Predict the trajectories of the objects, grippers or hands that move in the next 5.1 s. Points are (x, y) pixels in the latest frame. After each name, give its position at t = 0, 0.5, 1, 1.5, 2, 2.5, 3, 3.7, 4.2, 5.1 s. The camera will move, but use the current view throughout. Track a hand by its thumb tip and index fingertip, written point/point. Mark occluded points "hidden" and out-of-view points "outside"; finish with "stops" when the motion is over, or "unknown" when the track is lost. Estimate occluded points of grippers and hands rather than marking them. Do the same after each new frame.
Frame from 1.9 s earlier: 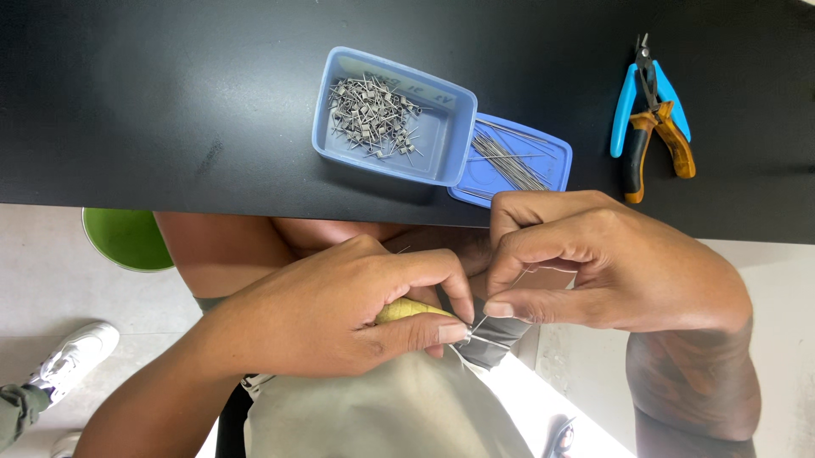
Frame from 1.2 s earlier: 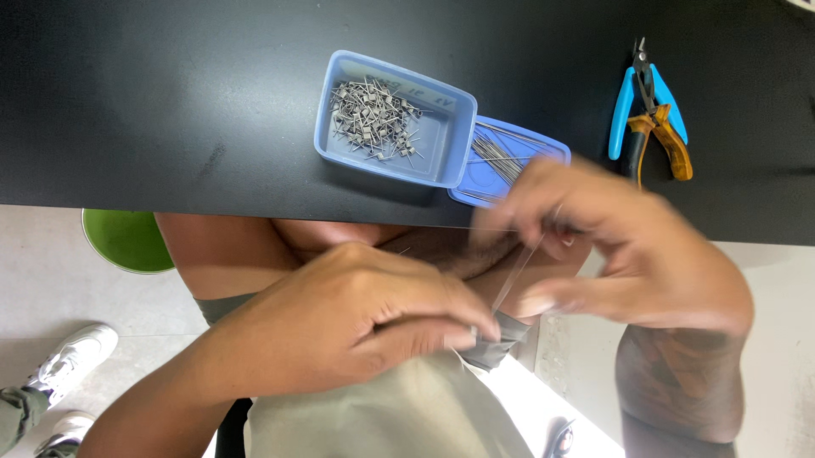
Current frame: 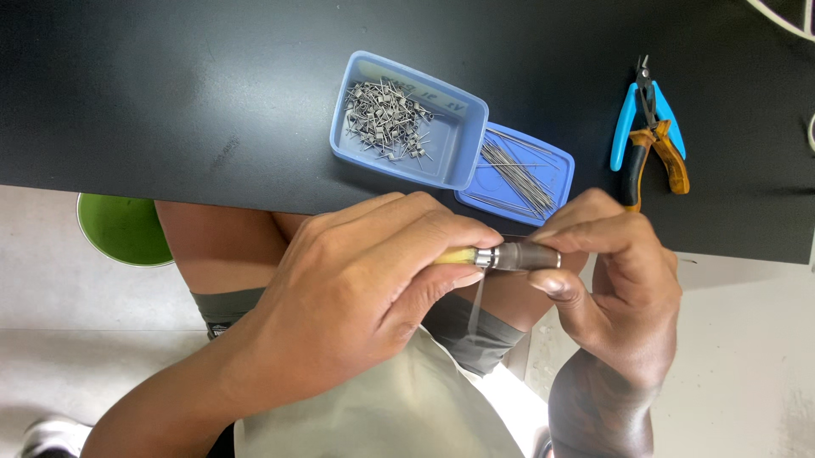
yellow-handled coiling rod: (452, 256) (454, 242) (476, 253) (447, 243) (446, 239) (457, 240) (386, 169) (408, 245) (441, 275) (445, 280)
dark metal winding cylinder: (527, 257) (529, 249) (540, 254) (540, 256) (539, 252) (538, 250) (622, 197) (624, 171) (625, 153) (630, 169)
thin metal wire: (478, 300) (496, 246) (507, 252) (500, 265) (504, 257) (510, 246) hidden hidden hidden hidden
left hand: (480, 265)/(487, 244) (468, 247)/(475, 220) (474, 244)/(510, 235) (452, 243)/(514, 248) (436, 246)/(510, 240) (478, 255)/(474, 234) (430, 137)/(383, 146) (440, 229)/(409, 228) (473, 292)/(475, 277) (471, 310)/(482, 283)
right hand: (537, 278)/(553, 244) (534, 271)/(551, 237) (554, 270)/(546, 248) (568, 262)/(543, 265) (574, 261)/(545, 263) (537, 262)/(531, 259) (586, 190)/(574, 168) (535, 178)/(547, 182) (549, 170)/(559, 175) (562, 181)/(570, 187)

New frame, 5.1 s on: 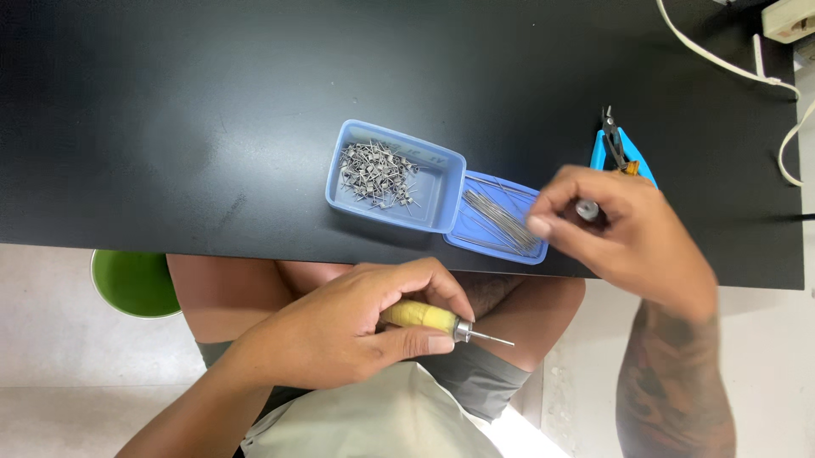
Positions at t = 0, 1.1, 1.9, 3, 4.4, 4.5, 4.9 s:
yellow-handled coiling rod: (427, 317) (448, 379) (428, 305) (476, 302) (434, 287) (462, 298) (435, 292)
dark metal winding cylinder: (588, 210) hidden (546, 305) (523, 299) (524, 294) (526, 292) (525, 300)
thin metal wire: hidden (515, 330) (474, 246) (496, 299) (496, 310) (496, 294) (492, 309)
left hand: (450, 344)/(461, 319) (472, 397)/(492, 390) (455, 316)/(476, 306) (461, 297)/(482, 303) (430, 292)/(497, 279) (459, 295)/(476, 298) (460, 298)/(504, 287)
right hand: (530, 222)/(538, 228) (496, 357)/(500, 362) (536, 324)/(569, 298) (517, 316)/(546, 289) (522, 315)/(547, 285) (532, 309)/(540, 277) (516, 333)/(532, 254)

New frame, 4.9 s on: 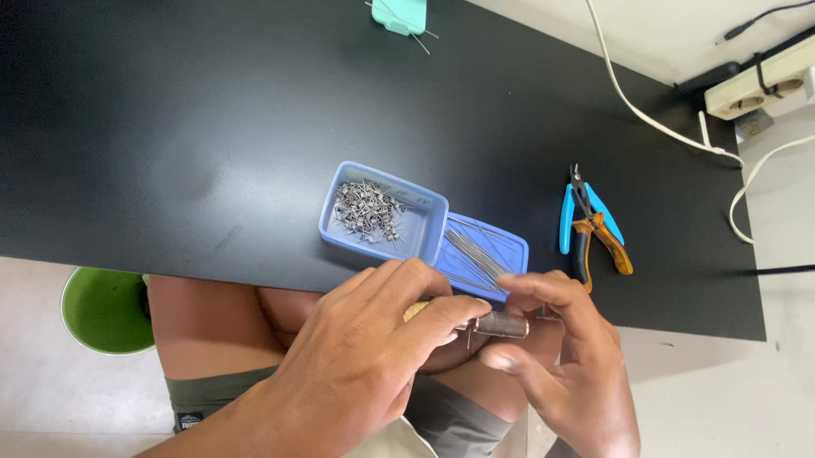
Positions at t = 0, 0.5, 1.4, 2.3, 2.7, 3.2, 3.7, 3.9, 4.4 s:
yellow-handled coiling rod: (418, 312) (419, 305) (354, 261) (396, 340) (396, 337) (393, 337) (401, 336) (404, 345) (393, 372)
dark metal winding cylinder: (500, 326) (501, 327) hidden hidden (548, 245) (548, 245) (567, 251) hidden hidden
thin metal wire: hidden hidden hidden hidden hidden hidden (497, 251) (483, 339) (468, 373)
left hand: (441, 319)/(480, 308) (458, 330)/(422, 299) (388, 235)/(353, 250) (432, 350)/(422, 344) (429, 348)/(423, 346) (427, 349)/(423, 346) (421, 357)/(434, 347) (427, 363)/(443, 360) (439, 389)/(437, 386)
right hand: (492, 357)/(507, 284) (515, 327)/(508, 357) (491, 258)/(505, 265) (500, 255)/(510, 258) (507, 252)/(514, 260) (501, 247)/(504, 248) (521, 250)/(511, 255) (520, 319)/(507, 316) (499, 352)/(484, 345)

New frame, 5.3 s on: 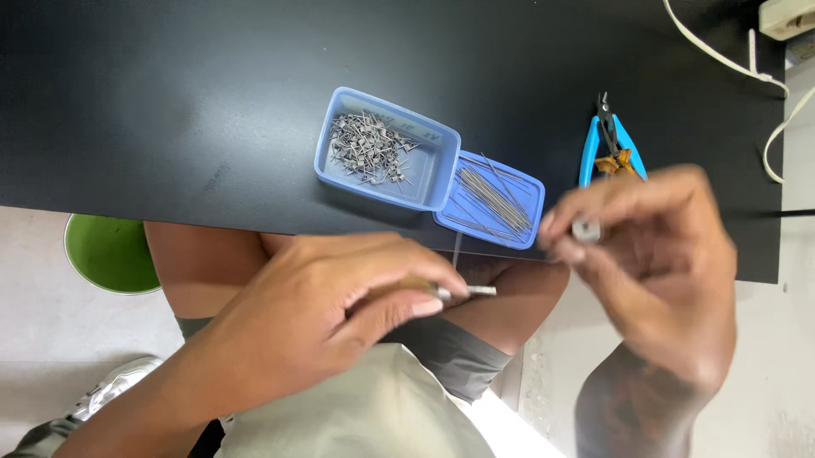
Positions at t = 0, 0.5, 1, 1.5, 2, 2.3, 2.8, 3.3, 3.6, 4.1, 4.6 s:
yellow-handled coiling rod: (407, 289) (412, 274) (431, 275) (451, 266) (444, 263) (421, 253) (422, 252) (423, 254) (437, 259) (368, 192) (351, 203)
dark metal winding cylinder: (587, 229) (534, 278) (506, 280) (505, 267) (509, 262) (507, 264) (510, 265) (511, 267) (509, 267) (573, 207) (576, 197)
thin metal wire: (457, 252) (459, 230) (474, 278) (477, 265) (478, 256) (484, 282) (481, 265) (479, 275) (482, 264) hidden hidden
left hand: (436, 297)/(462, 294) (438, 289)/(463, 273) (458, 286)/(465, 265) (440, 253)/(461, 259) (438, 261)/(454, 264) (416, 259)/(478, 249) (420, 258)/(483, 245) (435, 260)/(488, 244) (449, 263)/(447, 264) (406, 160)/(369, 176) (385, 176)/(354, 185)
right hand: (564, 245)/(611, 223) (538, 287)/(570, 273) (511, 298)/(538, 270) (501, 278)/(533, 269) (513, 279)/(533, 254) (501, 299)/(514, 228) (506, 288)/(539, 240) (506, 305)/(515, 223) (508, 280)/(504, 269) (558, 219)/(575, 194) (499, 205)/(515, 209)

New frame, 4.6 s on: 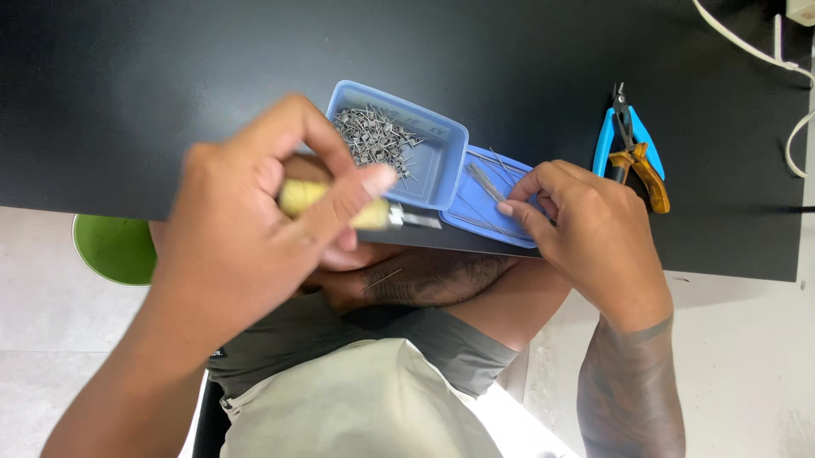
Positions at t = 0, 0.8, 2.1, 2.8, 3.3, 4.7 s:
yellow-handled coiling rod: (350, 207) (417, 295) (415, 347) (406, 277) (426, 282) (449, 276)
dark metal winding cylinder: (588, 199) (592, 184) hidden (522, 282) (507, 283) (516, 275)
thin metal wire: hidden hidden (498, 319) (451, 233) (464, 325) (482, 272)
left hand: (386, 180)/(353, 188) (443, 326)/(452, 302) (455, 373)/(474, 375) (435, 294)/(458, 278) (454, 292)/(464, 274) (452, 274)/(475, 259)
right hand: (506, 204)/(523, 208) (527, 196)/(537, 198) (505, 319)/(480, 298) (527, 294)/(564, 276) (517, 310)/(525, 273) (529, 294)/(529, 270)

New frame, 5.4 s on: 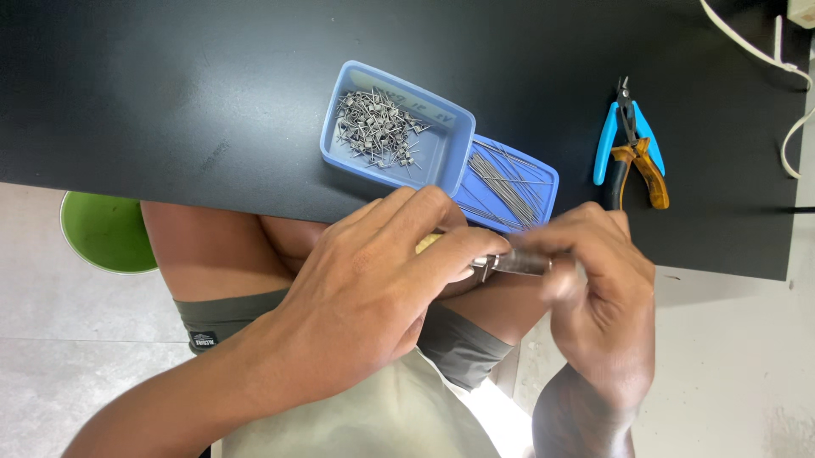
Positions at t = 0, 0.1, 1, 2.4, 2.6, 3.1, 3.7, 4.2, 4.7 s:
yellow-handled coiling rod: (432, 244) (432, 242) (296, 115) (429, 276) (429, 278) (427, 301) (428, 311) (429, 326) (437, 299)
dark metal winding cylinder: (522, 263) (522, 260) hidden (588, 159) (579, 159) hidden hidden hidden (573, 209)
thin metal wire: hidden hidden hidden (517, 156) (512, 154) (492, 314) (478, 322) (481, 327) (496, 253)
left hand: (430, 256)/(495, 245) (422, 254)/(499, 237) (367, 83)/(299, 62) (455, 301)/(460, 282) (453, 309)/(462, 284) (464, 314)/(466, 314) (462, 335)/(465, 323) (458, 355)/(469, 341) (465, 305)/(490, 300)
right hand: (550, 279)/(512, 250) (499, 295)/(539, 228) (544, 194)/(524, 182) (525, 172)/(531, 173) (519, 168)/(527, 171) (505, 305)/(493, 302) (485, 313)/(487, 317) (494, 325)/(488, 326) (536, 280)/(540, 193)

